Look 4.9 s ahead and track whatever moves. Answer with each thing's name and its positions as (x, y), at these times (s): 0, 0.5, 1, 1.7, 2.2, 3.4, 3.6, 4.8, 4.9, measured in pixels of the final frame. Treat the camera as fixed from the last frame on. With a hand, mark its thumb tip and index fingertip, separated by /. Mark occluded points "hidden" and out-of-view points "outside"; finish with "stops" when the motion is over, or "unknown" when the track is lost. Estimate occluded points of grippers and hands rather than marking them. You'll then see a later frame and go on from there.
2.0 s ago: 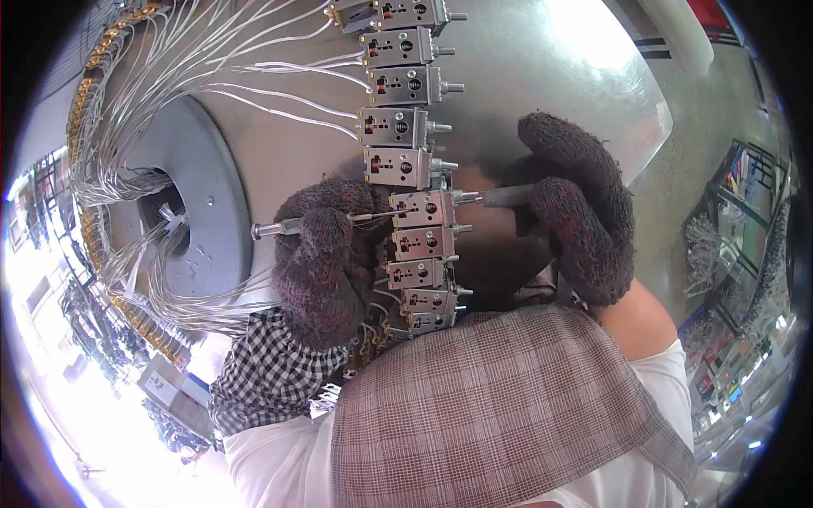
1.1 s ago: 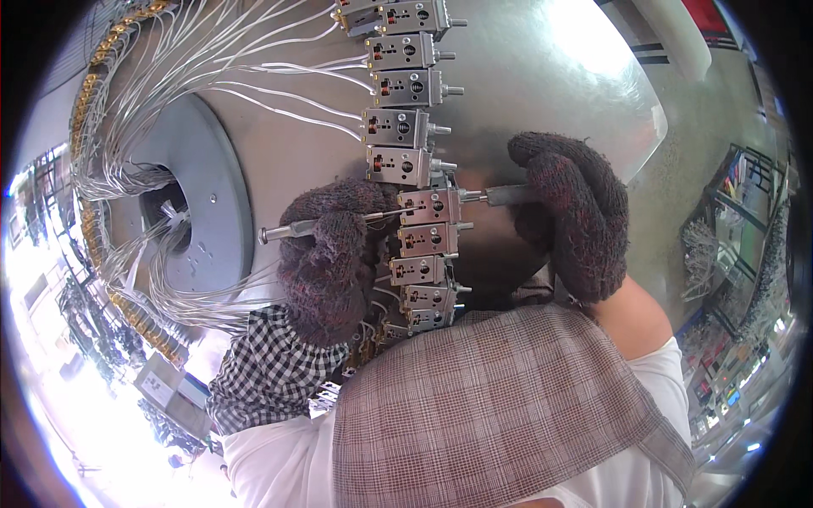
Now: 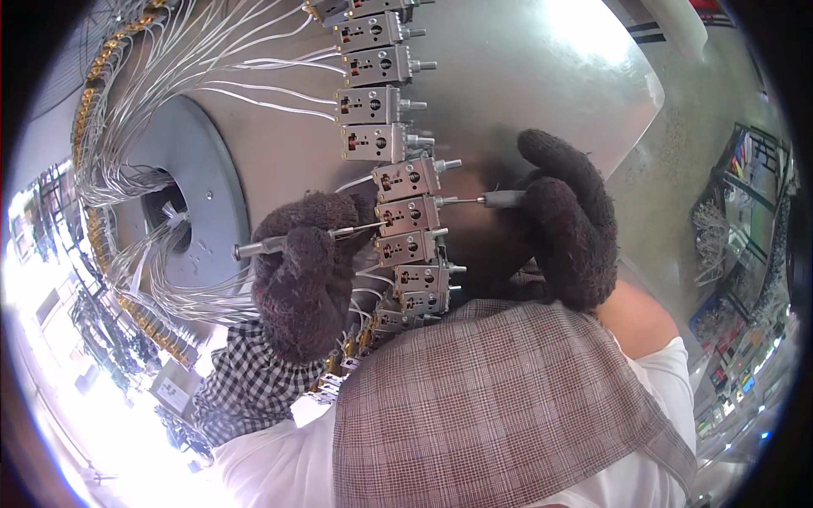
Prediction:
gray-handled screwdriver: (500, 199) (483, 207) (478, 206) (479, 202) (480, 204) (489, 208) (489, 208) (503, 192) (484, 200)
left hand: (287, 238)/(315, 207) (293, 241)/(327, 210) (292, 238)/(330, 208) (293, 240)/(321, 212) (306, 237)/(342, 212) (295, 250)/(329, 218) (292, 246)/(331, 217) (293, 245)/(335, 218) (293, 242)/(343, 217)
right hand: (545, 190)/(529, 146) (519, 201)/(508, 149) (513, 195)/(499, 152) (518, 203)/(502, 156) (505, 193)/(492, 154) (530, 190)/(505, 155) (524, 193)/(505, 157) (555, 199)/(525, 151) (539, 214)/(510, 159)

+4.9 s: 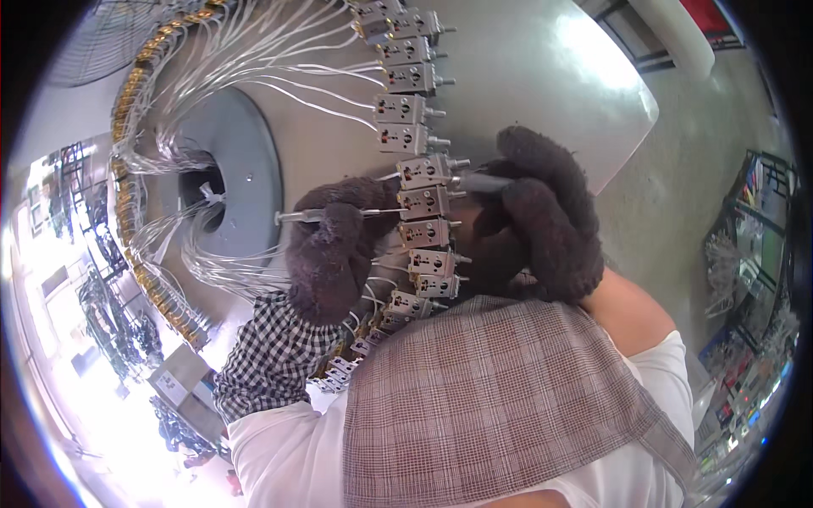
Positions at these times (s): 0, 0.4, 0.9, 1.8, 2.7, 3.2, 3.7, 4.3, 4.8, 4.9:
slim silver screwdriver: (323, 215) (331, 220) (231, 274) (145, 215) (143, 232) (142, 238) (112, 190) (268, 39) (269, 44) (272, 45)
gray-handled screwdriver: (484, 183) (443, 189) (389, 198) (362, 20) (335, 1) outside outside outside outside outside
bundle of metal thermostats with capillary tubes: (424, 234) (424, 234) (424, 234) (424, 234) (398, 247) (404, 217) (418, 148) stops
left hand: (324, 205)/(368, 193) (342, 216)/(372, 190) (240, 258)/(241, 223) (160, 203)/(162, 182) (157, 222)/(149, 210) (160, 251)/(159, 247) (125, 178)/(126, 161) (275, 24)/(285, 16) (271, 33)/(285, 24) (270, 36)/(286, 26)
right hand: (529, 193)/(507, 152) (465, 237)/(440, 200) (431, 218)/(397, 192) (384, 4)/(351, 0) outside outside outside outside outside outside

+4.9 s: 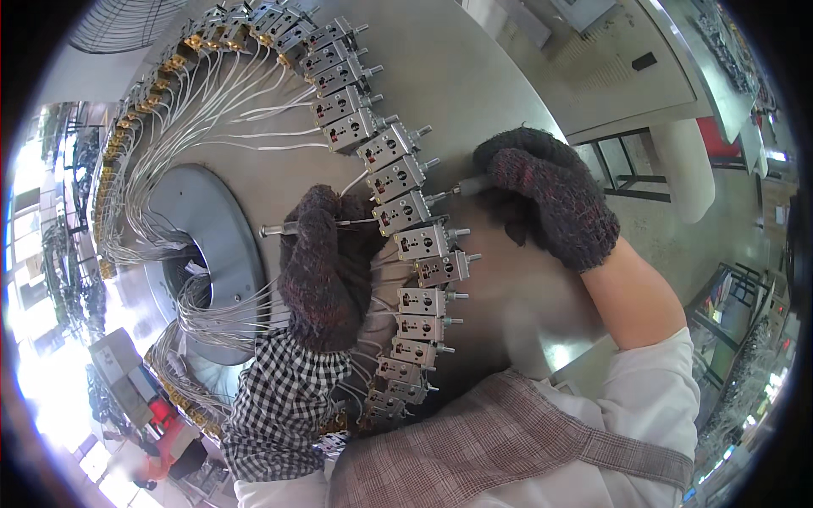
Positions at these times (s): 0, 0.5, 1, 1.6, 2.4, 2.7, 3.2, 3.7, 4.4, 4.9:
slim silver screwdriver: (305, 227) (301, 243) (311, 250) (312, 244) (314, 248) (310, 246) (315, 263) (330, 263) (331, 259) (332, 256)
gray-handled screwdriver: (475, 184) (466, 184) (468, 181) (469, 182) (467, 180) (469, 178) (504, 193) (498, 223) stops
left hand: (305, 215)/(324, 194) (313, 230)/(323, 206) (326, 242)/(327, 214) (319, 235)/(332, 209) (321, 237)/(340, 215) (318, 235)/(335, 212) (317, 252)/(335, 227) (339, 254)/(366, 241) (337, 239)/(366, 234) (340, 239)/(362, 233)
right hand: (502, 156)/(487, 160) (502, 159)/(476, 145) (494, 141)/(469, 137) (489, 139)/(473, 153) (490, 136)/(468, 139) (487, 137)/(469, 146) (534, 172)/(512, 148) (533, 210)/(517, 172) (532, 202)/(512, 175) (529, 187)/(507, 182)

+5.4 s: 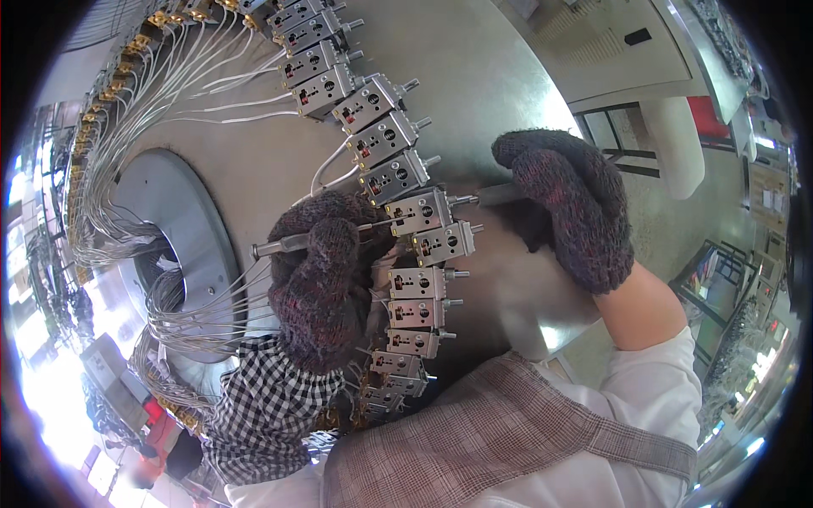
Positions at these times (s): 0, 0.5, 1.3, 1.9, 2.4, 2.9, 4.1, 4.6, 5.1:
slim silver screwdriver: (307, 241) (304, 240) (320, 265) (317, 250) (313, 250) (317, 247) (318, 261) (319, 267) (324, 268)
gray-handled screwdriver: (498, 194) (498, 191) (515, 220) (506, 222) (506, 228) (505, 225) stops
left hand: (322, 222)/(347, 212) (314, 224)/(338, 207) (336, 259)/(364, 232) (317, 243)/(357, 221) (312, 241)/(341, 224) (318, 246)/(358, 218) (322, 258)/(358, 238) (323, 256)/(352, 234) (334, 260)/(357, 238)
right hand: (536, 163)/(510, 146) (536, 156)/(507, 141) (556, 201)/(533, 169) (542, 196)/(516, 172) (547, 199)/(518, 181) (544, 201)/(515, 180) (533, 195)/(510, 176) (538, 187)/(508, 182) (537, 180)/(505, 181)

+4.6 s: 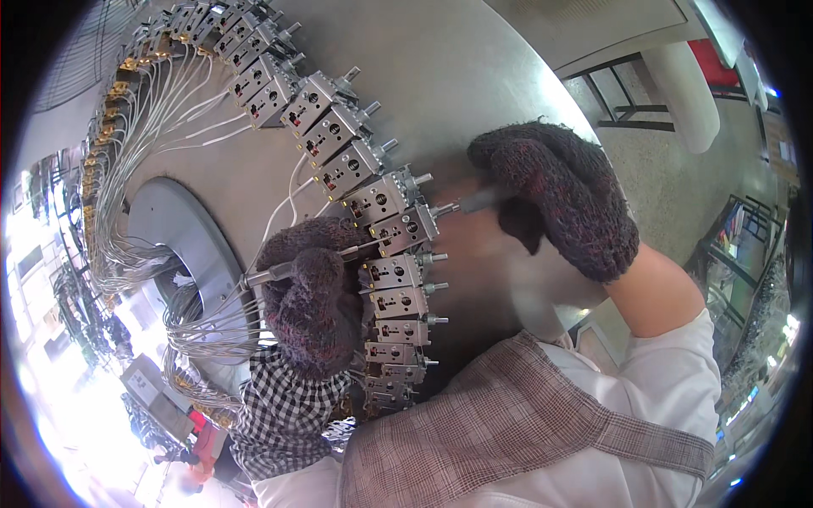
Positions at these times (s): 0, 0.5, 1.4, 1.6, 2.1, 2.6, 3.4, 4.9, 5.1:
slim silver screwdriver: (296, 267) (299, 268) (302, 268) (297, 266) (300, 266) (297, 262) (302, 266) (292, 287) (293, 285)
gray-handled screwdriver: (478, 201) (478, 199) (480, 198) (480, 199) (481, 198) (484, 197) (485, 194) (509, 232) (497, 244)
left hand: (295, 257)/(328, 231) (303, 260)/(332, 234) (294, 260)/(327, 238) (295, 255)/(327, 231) (303, 259)/(329, 231) (301, 250)/(342, 231) (319, 249)/(344, 238) (302, 275)/(332, 258) (302, 273)/(333, 258)
right hand: (513, 154)/(484, 154) (512, 147)/(482, 152) (509, 144)/(484, 162) (508, 147)/(484, 161) (515, 149)/(485, 152) (511, 146)/(485, 155) (512, 141)/(484, 152) (551, 209)/(529, 167) (537, 230)/(521, 182)

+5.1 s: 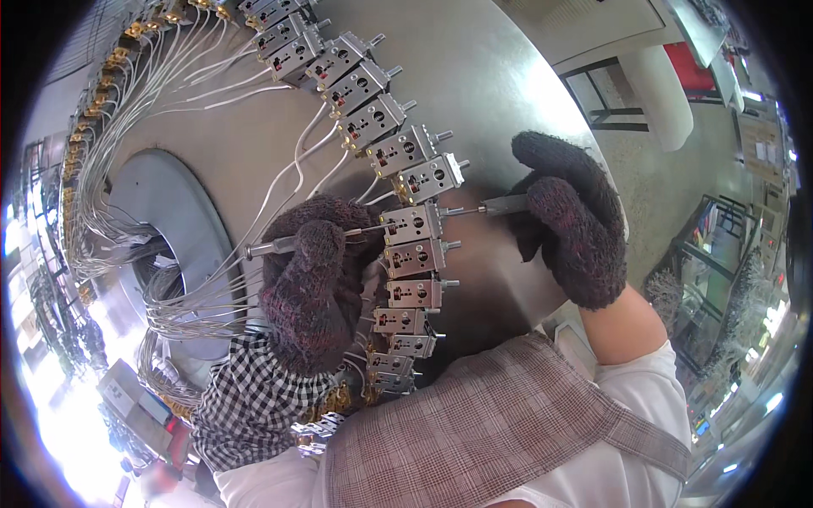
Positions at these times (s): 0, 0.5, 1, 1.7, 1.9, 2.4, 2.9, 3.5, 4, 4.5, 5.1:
left hand: (312, 228)/(342, 217) (323, 238)/(352, 220) (322, 230)/(349, 219) (332, 226)/(359, 230) (334, 232)/(359, 230) (324, 219)/(355, 230) (332, 227)/(355, 214) (328, 217)/(368, 217) (333, 227)/(363, 224) (328, 212)/(367, 218) (318, 217)/(359, 214)
right hand: (542, 188)/(523, 149) (529, 201)/(511, 154) (531, 203)/(512, 156) (533, 181)/(508, 152) (535, 175)/(507, 167) (538, 188)/(512, 159) (530, 180)/(506, 178) (534, 188)/(514, 157) (529, 175)/(503, 174) (537, 185)/(513, 156) (536, 185)/(511, 157)

